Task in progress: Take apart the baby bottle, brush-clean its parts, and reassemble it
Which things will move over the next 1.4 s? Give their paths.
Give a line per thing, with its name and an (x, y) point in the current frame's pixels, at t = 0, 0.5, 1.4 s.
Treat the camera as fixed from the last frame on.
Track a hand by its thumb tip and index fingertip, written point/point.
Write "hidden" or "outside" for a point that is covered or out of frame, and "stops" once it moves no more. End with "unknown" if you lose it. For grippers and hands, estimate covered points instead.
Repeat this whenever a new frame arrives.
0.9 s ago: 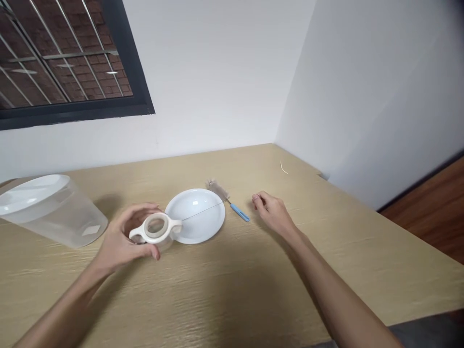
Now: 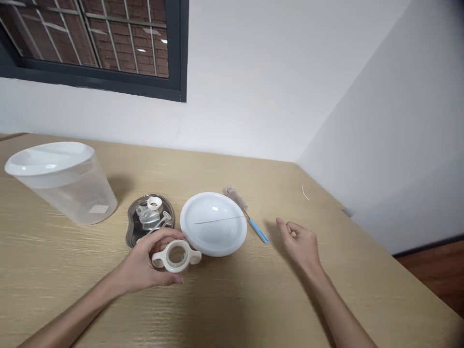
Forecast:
left hand: (181, 281)/(183, 239) (182, 285)/(184, 244) (179, 295)/(185, 242)

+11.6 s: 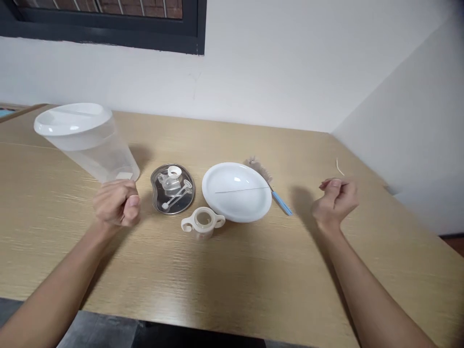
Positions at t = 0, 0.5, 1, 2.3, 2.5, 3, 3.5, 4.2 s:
left hand: (139, 196)/(126, 204) (148, 198)/(134, 216) (150, 196)/(137, 214) (149, 197)/(136, 216) (151, 197)/(139, 215) (155, 195)/(144, 211) (162, 195)/(146, 211) (171, 193)/(165, 198)
right hand: (338, 181)/(327, 188) (301, 183)/(298, 195) (291, 186)/(303, 203) (283, 188)/(290, 204) stops

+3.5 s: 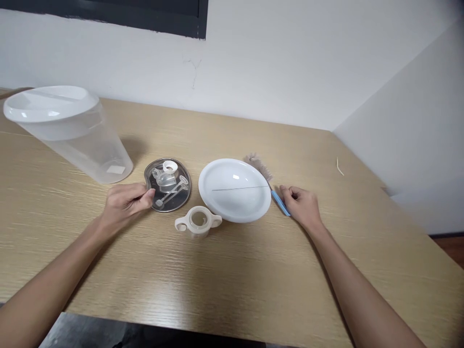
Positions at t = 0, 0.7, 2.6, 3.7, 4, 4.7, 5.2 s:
weighted straw with round disc top: (172, 191) (172, 191) hidden (190, 187) (199, 191) (198, 189) (205, 205)
left hand: (153, 191)/(135, 208) (164, 189)/(158, 194) unknown
right hand: (281, 187)/(289, 203) (280, 187)/(291, 204) (276, 187)/(282, 198) stops

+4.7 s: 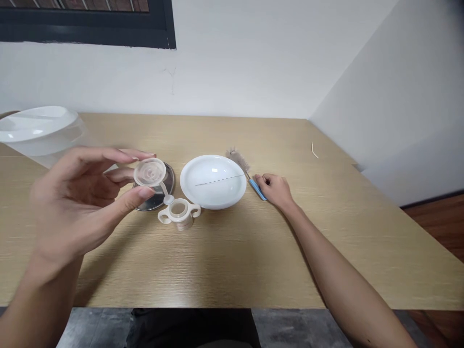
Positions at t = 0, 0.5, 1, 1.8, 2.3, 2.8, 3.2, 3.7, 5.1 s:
weighted straw with round disc top: (154, 177) (173, 193) (179, 206) (177, 205) stops
white screw collar ring: (158, 169) (158, 169) (158, 169) (158, 169) (158, 169) (158, 169) (158, 169) (158, 169) (124, 164)
left hand: (156, 191)/(132, 161) (171, 205)/(168, 182) (175, 215)/(184, 196) (176, 214)/(184, 195) (176, 215)/(184, 202) (179, 216)/(184, 201) (178, 218)/(181, 202) (175, 217)/(182, 201) (122, 165)/(100, 151)
right hand: (253, 177)/(259, 183) (254, 176)/(260, 184) (255, 175)/(264, 188) (255, 176)/(265, 188) (255, 175)/(266, 189) (273, 167)/(274, 182) (186, 151)/(187, 153) (162, 167)/(156, 161) (143, 170)/(142, 171)

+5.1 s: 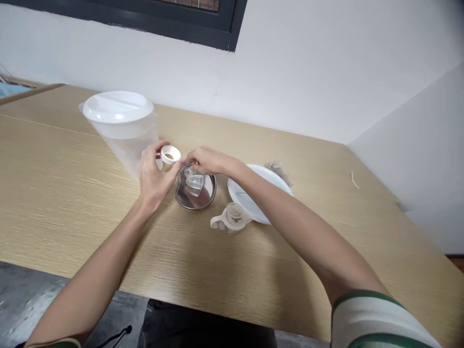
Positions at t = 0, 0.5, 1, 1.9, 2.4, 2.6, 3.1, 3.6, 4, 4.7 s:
white screw collar ring: (170, 156) (170, 154) (176, 158) (186, 161) stops
clear silicone nipple: (189, 172) (191, 171) (200, 157) (186, 158) (187, 160) stops
clear plastic bottle cap: (195, 184) (198, 183) (205, 189) stops
left hand: (186, 159)/(169, 142) (185, 160)/(169, 143) (187, 166)/(175, 147) (196, 172)/(183, 150) (198, 172)/(184, 152) (198, 170)/(184, 151) (196, 169)/(183, 152) (196, 171)/(181, 153) (199, 173)/(180, 153) (199, 176)/(180, 154)
right hand: (194, 167)/(192, 167) (184, 169)/(188, 166) (204, 154)/(204, 154) (190, 155)/(189, 158) (190, 159)/(193, 150) (190, 160)/(192, 161) (196, 166)/(194, 162) (195, 166)/(193, 161) (197, 162)/(194, 161) (197, 161)/(196, 160)

